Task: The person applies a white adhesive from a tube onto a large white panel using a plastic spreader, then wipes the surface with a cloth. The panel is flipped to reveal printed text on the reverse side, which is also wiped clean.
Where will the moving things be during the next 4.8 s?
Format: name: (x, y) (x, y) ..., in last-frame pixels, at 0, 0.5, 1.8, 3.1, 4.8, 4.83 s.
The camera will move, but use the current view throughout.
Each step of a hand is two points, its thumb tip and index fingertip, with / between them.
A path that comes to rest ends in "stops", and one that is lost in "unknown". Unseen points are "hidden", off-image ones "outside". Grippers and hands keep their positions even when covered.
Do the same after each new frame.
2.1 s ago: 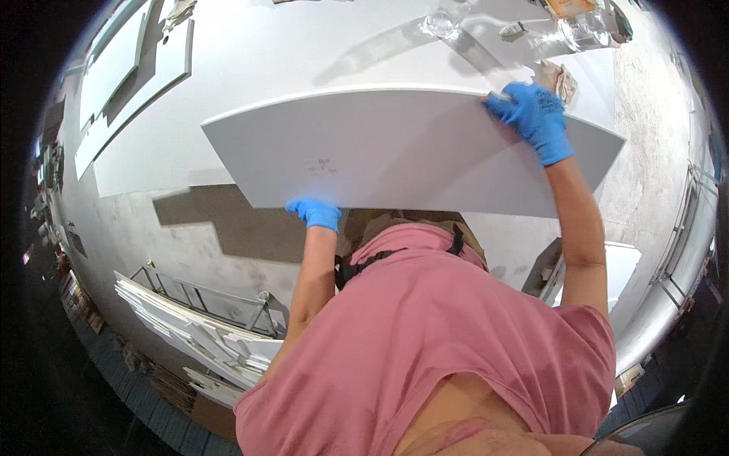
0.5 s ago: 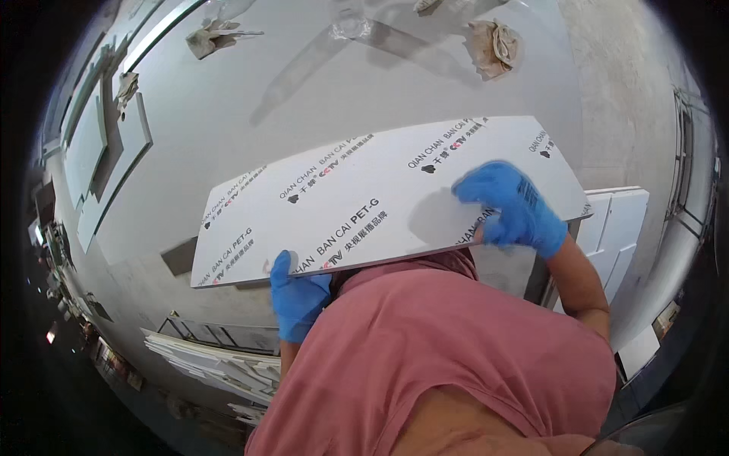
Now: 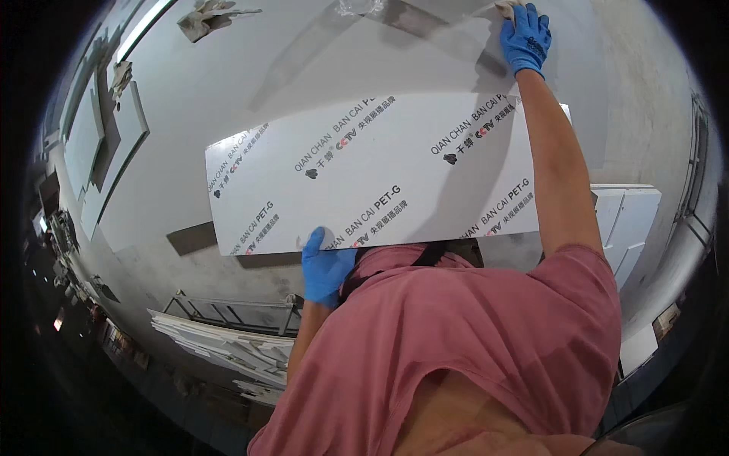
large white panel with printed film on one side: (374, 171) (392, 158) (377, 155) (381, 153) (423, 156) (423, 156)
crumpled beige cloth: (509, 10) (308, 195) (341, 164) (330, 126) (549, 177) (550, 177)
left hand: (320, 231)/(333, 217) (329, 205)/(344, 197) (363, 224)/(354, 220) (356, 195)/(350, 194) (351, 123)/(330, 103) (351, 123)/(331, 103)
right hand: (509, 31)/(509, 12) (324, 198)/(308, 185) (351, 169)/(342, 147) (338, 134)/(333, 109) (537, 176)/(553, 164) (537, 174)/(553, 162)

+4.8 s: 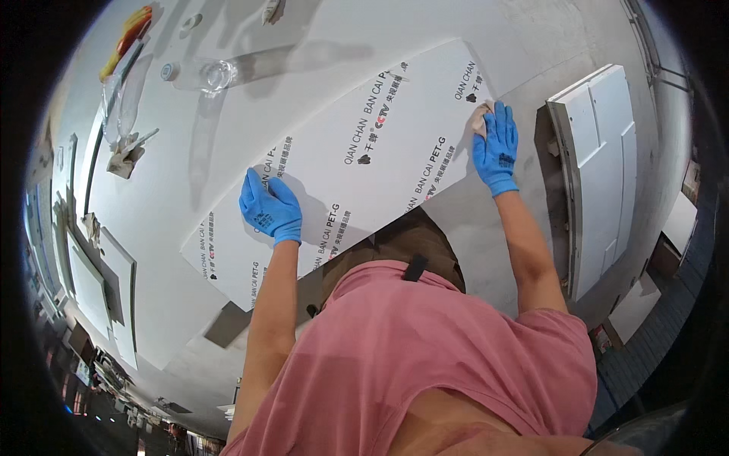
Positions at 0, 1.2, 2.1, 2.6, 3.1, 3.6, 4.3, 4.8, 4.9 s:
large white panel with printed film on one side: (351, 171) (351, 171) (351, 171) (351, 171) (351, 171) (351, 171) (310, 198) (286, 220) (282, 220)
crumpled beige cloth: (483, 119) (446, 98) (404, 67) (397, 163) (407, 168) (309, 243) (307, 214) (234, 188) (202, 229)
left hand: (275, 178)/(251, 170) (274, 176)/(252, 167) (273, 175)/(251, 165) (270, 176)/(246, 168) (269, 175)/(246, 167) (273, 172)/(250, 163) (268, 189)/(243, 176) (257, 268)/(228, 269) (257, 267)/(228, 268)
right hand: (475, 122)/(483, 102) (432, 111)/(449, 92) (405, 92)/(408, 68) (403, 179)/(405, 159) (413, 179)/(422, 159) (326, 250)/(317, 227) (323, 214)/(308, 194) (243, 199)/(230, 177) (214, 236)/(196, 220)

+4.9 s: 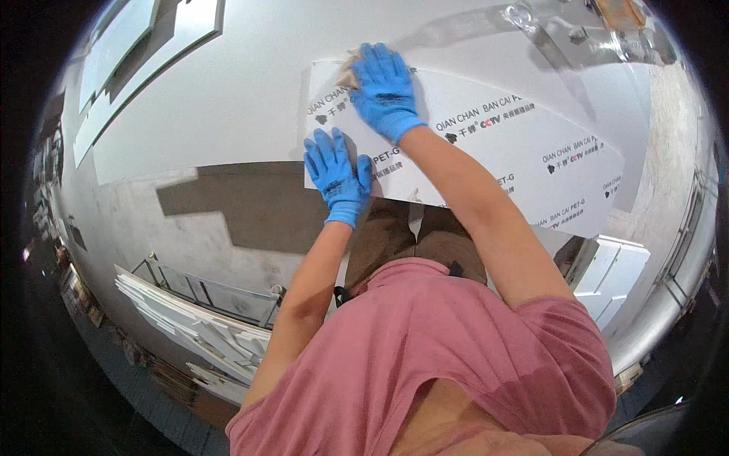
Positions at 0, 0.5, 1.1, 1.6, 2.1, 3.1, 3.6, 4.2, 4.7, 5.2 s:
large white panel with printed film on one side: (473, 144) (458, 141) (458, 141) (457, 142) (459, 142) (452, 152) (450, 153) (459, 144) stops
crumpled beige cloth: (354, 72) (397, 106) (334, 97) (319, 96) (326, 83) (396, 177) (318, 181) (497, 131) (456, 114) (361, 71)
left hand: (364, 156)/(333, 130) (371, 155)/(338, 129) (370, 154)/(338, 131) (355, 168)/(359, 174) (350, 166)/(355, 173) (314, 182)/(330, 167) (282, 182)/(309, 160) (305, 169)/(309, 163) stops
right hand: (355, 89)/(359, 59) (397, 122)/(386, 100) (345, 112)/(328, 91) (328, 122)/(313, 100) (335, 111)/(321, 93) (405, 199)/(383, 184) (342, 195)/(321, 185) (475, 148)/(496, 125) (452, 134)/(453, 115) (363, 94)/(366, 72)

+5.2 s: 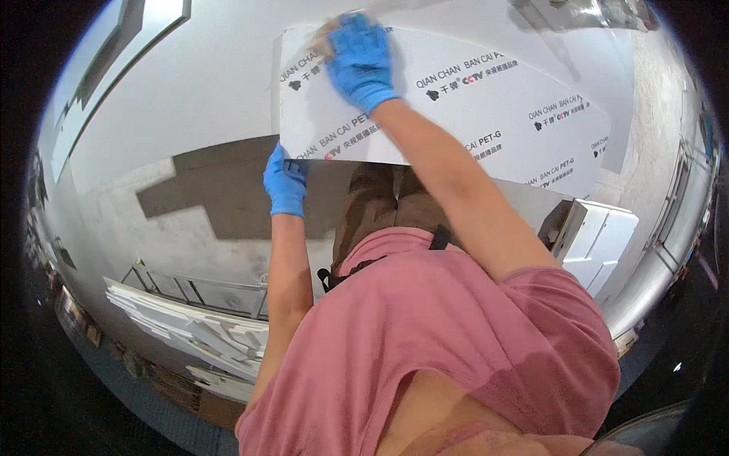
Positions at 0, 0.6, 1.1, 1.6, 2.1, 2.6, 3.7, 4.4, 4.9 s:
large white panel with printed film on one side: (439, 100) (439, 109) (445, 112) (500, 119) (521, 99) (561, 119) (560, 264) (557, 274) (565, 269)
crumpled beige cloth: (330, 40) (530, 118) (600, 74) stops
left hand: (275, 147)/(284, 140) (269, 144)/(277, 138) (261, 148)/(275, 140) (236, 157)/(246, 153) (205, 136)/(245, 118) (384, 67)/(423, 65) (572, 247)/(567, 236) (652, 165)/(659, 142) (581, 314)/(607, 296)
right hand: (334, 62)/(336, 40) (523, 128)/(532, 112) (586, 86)/(603, 75) (556, 183)/(556, 150) (591, 150)/(609, 126) (655, 190)/(666, 184) (586, 308)/(574, 309) (573, 324)/(561, 326) (584, 312)/(572, 313)

